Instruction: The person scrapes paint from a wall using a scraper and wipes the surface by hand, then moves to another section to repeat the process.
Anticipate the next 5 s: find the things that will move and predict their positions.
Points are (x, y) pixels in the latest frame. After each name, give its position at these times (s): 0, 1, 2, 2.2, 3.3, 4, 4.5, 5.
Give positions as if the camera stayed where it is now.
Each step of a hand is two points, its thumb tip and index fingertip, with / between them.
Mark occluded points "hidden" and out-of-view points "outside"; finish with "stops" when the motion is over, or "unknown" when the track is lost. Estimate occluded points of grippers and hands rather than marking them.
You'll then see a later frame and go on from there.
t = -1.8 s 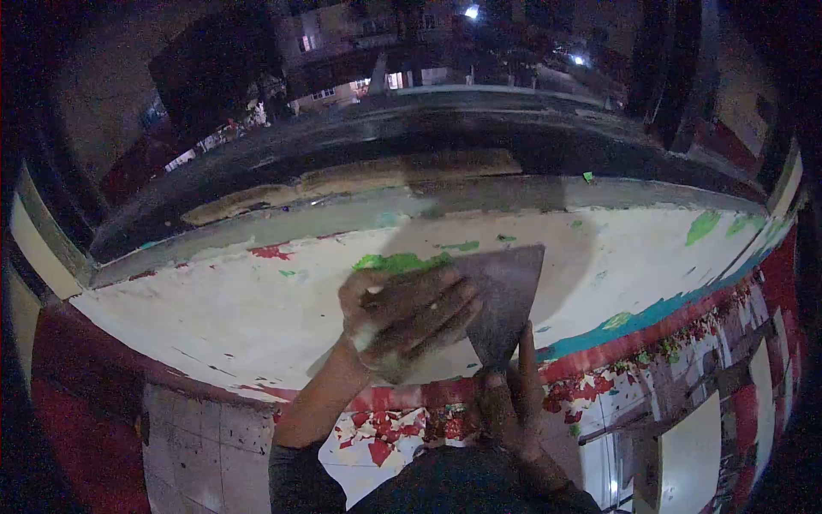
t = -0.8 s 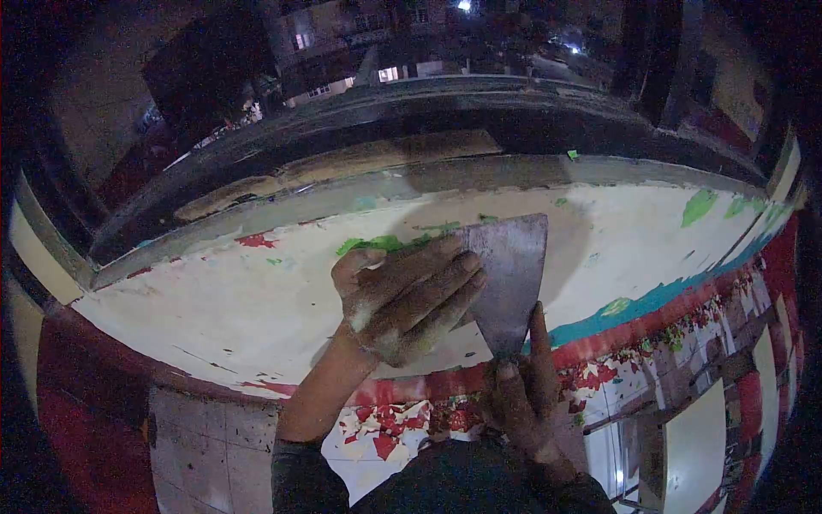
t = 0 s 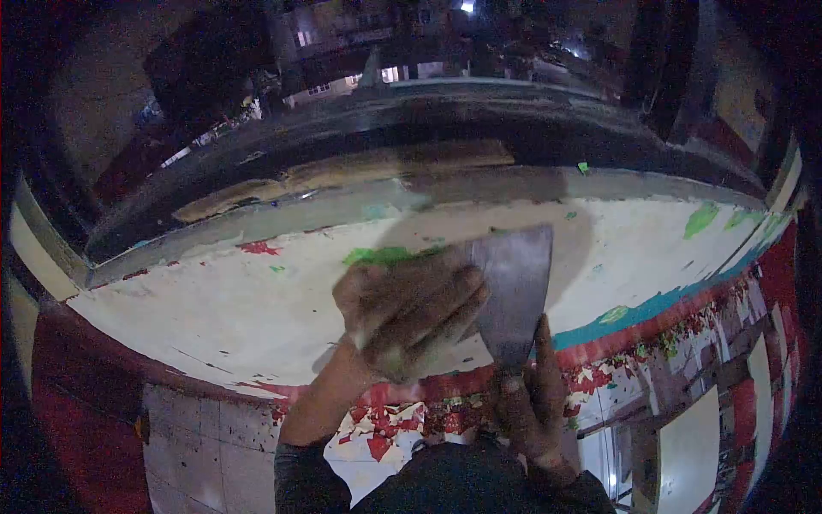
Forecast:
metal paint scraper: (514, 296) (504, 296) (500, 299) (495, 291) (587, 298) (523, 315) (503, 304) (483, 314)
left hand: (448, 308)/(464, 288) (447, 314)/(461, 297) (456, 319)/(465, 296) (448, 317)/(458, 293) outside (473, 363)/(493, 339) (435, 324)/(475, 295) (426, 310)/(470, 298)
right hand: (509, 374)/(534, 316) (504, 371)/(541, 312) (494, 389)/(526, 328) (489, 385)/(522, 324) (522, 378)/(585, 333) (504, 398)/(539, 345) (490, 389)/(503, 336) (451, 394)/(473, 343)

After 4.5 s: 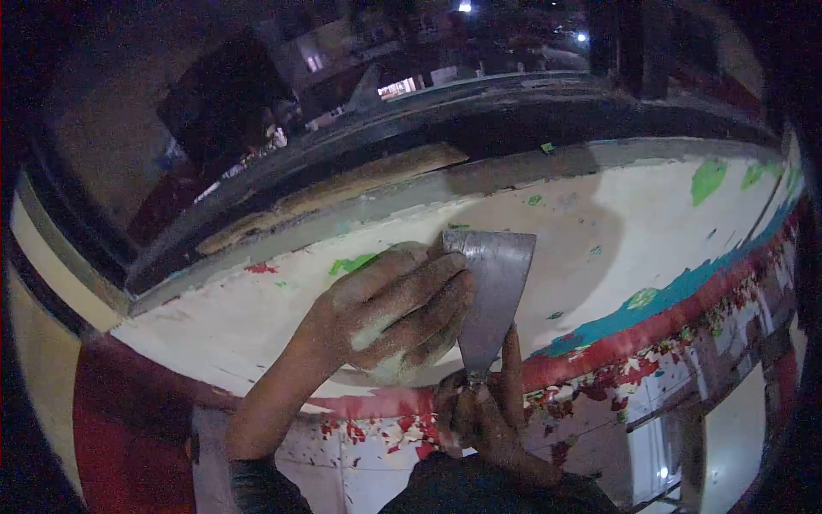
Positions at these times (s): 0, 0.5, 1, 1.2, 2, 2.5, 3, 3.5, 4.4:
metal paint scraper: (488, 298) (468, 309) (470, 315) (468, 317) (478, 310) (480, 315) (481, 316) (488, 302) (612, 364)
left hand: (419, 322)/(452, 291) (409, 310)/(448, 295) (423, 297)/(448, 283) (427, 308)/(458, 276) (438, 299)/(452, 286) (439, 304)/(462, 286) (443, 302)/(464, 277) (447, 301)/(467, 279) (521, 325)/(554, 272)
right hand: (478, 382)/(504, 331) (442, 388)/(473, 340) (436, 394)/(476, 342) (435, 395)/(477, 343) (441, 393)/(481, 342) (452, 396)/(485, 343) (456, 389)/(488, 339) (461, 389)/(494, 339) (546, 423)/(597, 399)

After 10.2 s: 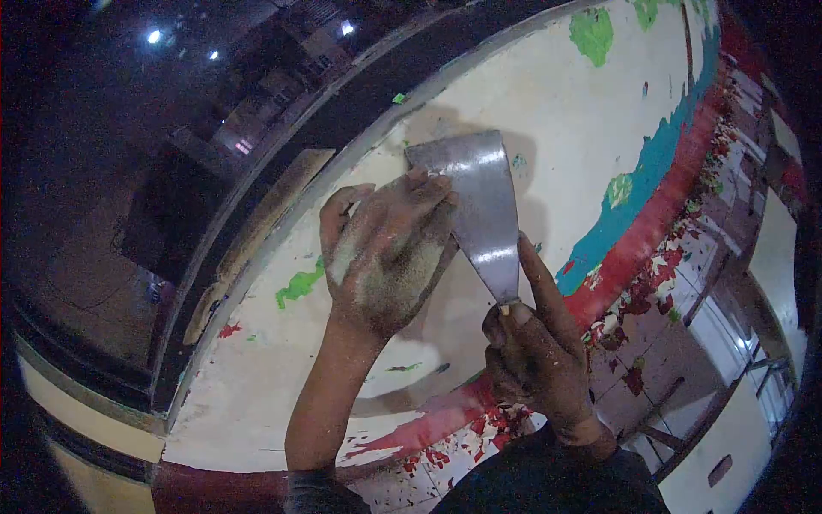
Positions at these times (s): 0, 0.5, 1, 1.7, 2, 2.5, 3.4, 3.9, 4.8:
metal paint scraper: (483, 213) (480, 212) (483, 213) (480, 209) (536, 191) (654, 227) (444, 309) (410, 300) (422, 286)
left hand: (434, 230)/(451, 204) (431, 227)/(447, 201) (435, 230)/(446, 202) (431, 233)/(442, 209) (442, 220)/(426, 172) (521, 228)/(525, 162) (378, 386)/(381, 372) (383, 327)/(376, 304) (384, 322)/(384, 302)
right hand: (515, 312)/(515, 252) (510, 308)/(511, 245) (511, 306)/(514, 243) (514, 302)/(513, 237) (552, 290)/(565, 234) (646, 289)/(659, 258) (474, 386)/(487, 328) (449, 370)/(457, 313) (455, 354)/(462, 299)

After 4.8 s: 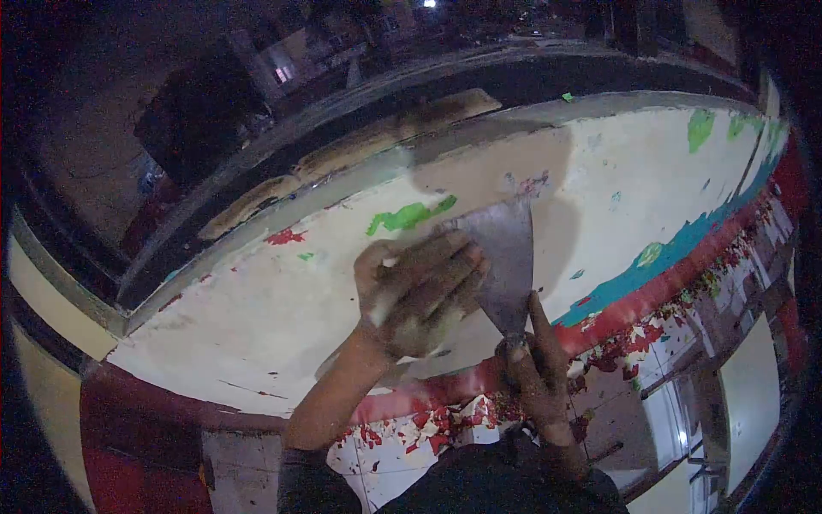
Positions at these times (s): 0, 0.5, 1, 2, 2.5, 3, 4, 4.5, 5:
metal paint scraper: (505, 267) (511, 265) (510, 265) (500, 257) (499, 254) (516, 251) (519, 243) (511, 244) (522, 247)
left hand: (455, 289)/(472, 269) (460, 291)/(476, 267) (452, 288)/(462, 256) (453, 287)/(471, 254) (455, 273)/(468, 255) (469, 285)/(486, 253) (471, 265)/(479, 263) (463, 278)/(469, 236) (481, 281)/(483, 248)
right hand: (510, 343)/(526, 294) (517, 341)/(530, 291) (525, 347)/(536, 294) (518, 349)/(530, 293) (521, 352)/(530, 299) (547, 342)/(554, 285) (559, 324)/(558, 267) (558, 333)/(556, 279) (561, 328)/(562, 272)

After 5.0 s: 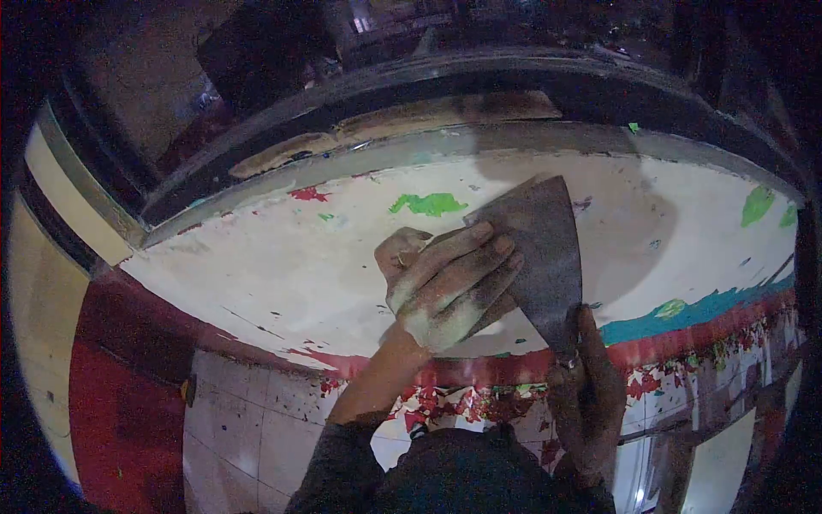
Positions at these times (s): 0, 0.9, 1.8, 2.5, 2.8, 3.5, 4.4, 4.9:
metal paint scraper: (545, 266) (541, 254) (539, 245) (534, 240) (539, 246) (540, 253) (521, 248) (532, 250)
left hand: (494, 286)/(505, 256) (492, 275)/(500, 247) (494, 266)/(502, 249) (488, 274)/(497, 244) (485, 275)/(493, 247) (497, 283)/(497, 251) (477, 285)/(488, 256) (485, 277)/(490, 253)
right hand: (556, 360)/(577, 303) (559, 353)/(582, 297) (556, 348)/(580, 287) (560, 351)/(590, 285) (556, 352)/(587, 288) (555, 351)/(584, 291) (544, 353)/(572, 293) (548, 359)/(575, 300)

